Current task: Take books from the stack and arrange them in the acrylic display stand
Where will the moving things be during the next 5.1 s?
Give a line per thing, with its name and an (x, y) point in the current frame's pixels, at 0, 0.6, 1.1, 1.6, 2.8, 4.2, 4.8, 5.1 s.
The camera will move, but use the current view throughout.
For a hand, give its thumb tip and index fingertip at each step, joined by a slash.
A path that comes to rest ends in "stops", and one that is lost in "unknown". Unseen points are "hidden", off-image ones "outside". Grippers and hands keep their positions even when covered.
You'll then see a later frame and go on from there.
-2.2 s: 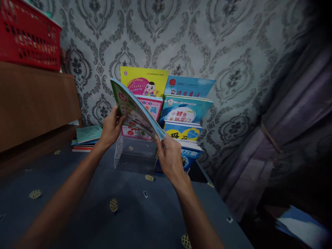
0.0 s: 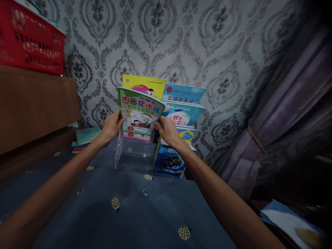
green hidden-picture puzzle book: (139, 113) (139, 116) (140, 119) stops

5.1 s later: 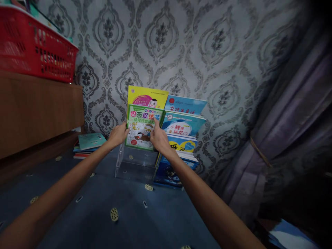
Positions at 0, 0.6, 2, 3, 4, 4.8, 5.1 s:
left hand: (129, 130)/(127, 129) (127, 129)/(125, 130) (126, 129)/(127, 126) (135, 141)/(139, 141) (129, 141)/(134, 138) (94, 147)/(96, 142) (89, 149)/(92, 146)
right hand: (154, 133)/(155, 117) (149, 135)/(152, 119) (150, 140)/(151, 125) (149, 140)/(148, 127) (147, 144)/(147, 131) (136, 170)/(131, 158) (131, 197)/(126, 183)

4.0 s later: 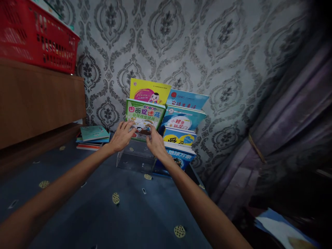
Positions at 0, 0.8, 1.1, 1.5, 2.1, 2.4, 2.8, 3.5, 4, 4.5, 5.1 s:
teal Journey to the West book: (94, 133) (94, 133) (94, 133) (94, 132) (91, 143) (89, 148) (88, 165) (87, 176) (102, 200) (128, 208) (125, 210)
left hand: (131, 133)/(136, 130) (97, 138)/(98, 134) (92, 140)/(94, 138) (90, 142)/(93, 139) (83, 159)/(91, 153) (81, 165)/(90, 158) (79, 177)/(86, 170) (85, 162)/(80, 156) (93, 182)/(86, 180) (111, 192)/(104, 192) (120, 193)/(124, 185)
right hand: (148, 136)/(148, 124) (136, 160)/(132, 149) (132, 184)/(128, 171) (132, 186)/(127, 176) (131, 187)/(125, 179) (131, 187)/(123, 182) (130, 188)/(122, 184) (130, 188)/(123, 187) (134, 185)/(128, 182) (145, 186)/(141, 185) (135, 198)/(133, 187)

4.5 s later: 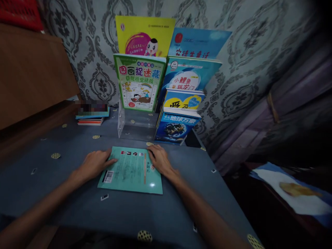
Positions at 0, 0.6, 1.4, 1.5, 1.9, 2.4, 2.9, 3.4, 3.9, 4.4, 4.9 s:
left hand: (116, 159)/(110, 159) (124, 159)/(128, 153) (112, 150)/(118, 148) (111, 149)/(118, 146) (112, 147)/(118, 144) (109, 140)/(114, 137) (110, 141)/(115, 140) (112, 144)/(116, 145) (135, 174)/(142, 170) (155, 177)/(161, 170) (145, 191)/(151, 168)
right hand: (148, 152)/(144, 151) (139, 162)/(136, 154) (147, 162)/(144, 155) (135, 171)/(130, 165) (99, 198)/(89, 191) (111, 163)/(105, 157) (117, 157)/(111, 152) (149, 159)/(142, 154) (156, 160)/(150, 155) (160, 156)/(154, 148) (158, 159)/(153, 149)

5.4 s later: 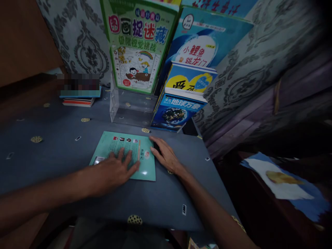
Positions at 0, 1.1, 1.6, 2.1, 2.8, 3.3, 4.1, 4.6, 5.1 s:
teal Journey to the West book: (124, 155) (126, 143) (131, 149) (133, 158) stops
left hand: (115, 173)/(139, 163) (116, 142)/(124, 133) (118, 135)/(120, 127) (121, 144)/(120, 137) (121, 139)/(124, 136) (121, 140)/(124, 136) (132, 142)/(138, 138) (145, 195)/(162, 195) (141, 177)/(153, 172)
right hand: (151, 148)/(148, 137) (156, 145)/(155, 135) (158, 145)/(148, 141) (152, 144)/(146, 139) (155, 143)/(155, 135) (126, 141)/(121, 129) (156, 140)/(152, 132) (155, 141)/(152, 132) (154, 143)/(151, 133)

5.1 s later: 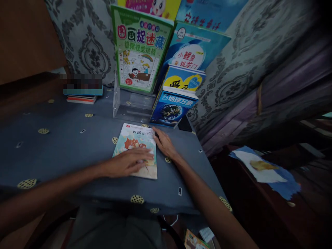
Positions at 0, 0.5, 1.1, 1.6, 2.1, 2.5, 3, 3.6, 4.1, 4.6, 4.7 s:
teal Journey to the West book: (135, 149) (135, 149) (135, 149) (135, 149) (135, 150) (135, 146) (131, 148) (122, 150) (121, 156) stops
left hand: (143, 162)/(153, 159) (130, 131)/(134, 126) (129, 131)/(132, 126) (126, 130)/(128, 124) (130, 128)/(132, 128) (126, 124)/(132, 126) (127, 119)/(132, 127) (131, 123)/(131, 126) (129, 132)/(132, 129) (144, 150)/(152, 143) (143, 155)/(153, 147)
right hand: (154, 136)/(151, 128) (117, 174)/(105, 166) (138, 175)/(130, 160) (141, 148)/(140, 139) (144, 144)/(148, 133) (146, 136)/(145, 134) (149, 136)/(142, 138) (149, 135)/(146, 136) (153, 133)/(146, 138) (156, 131)/(145, 137) (152, 134)/(146, 137)

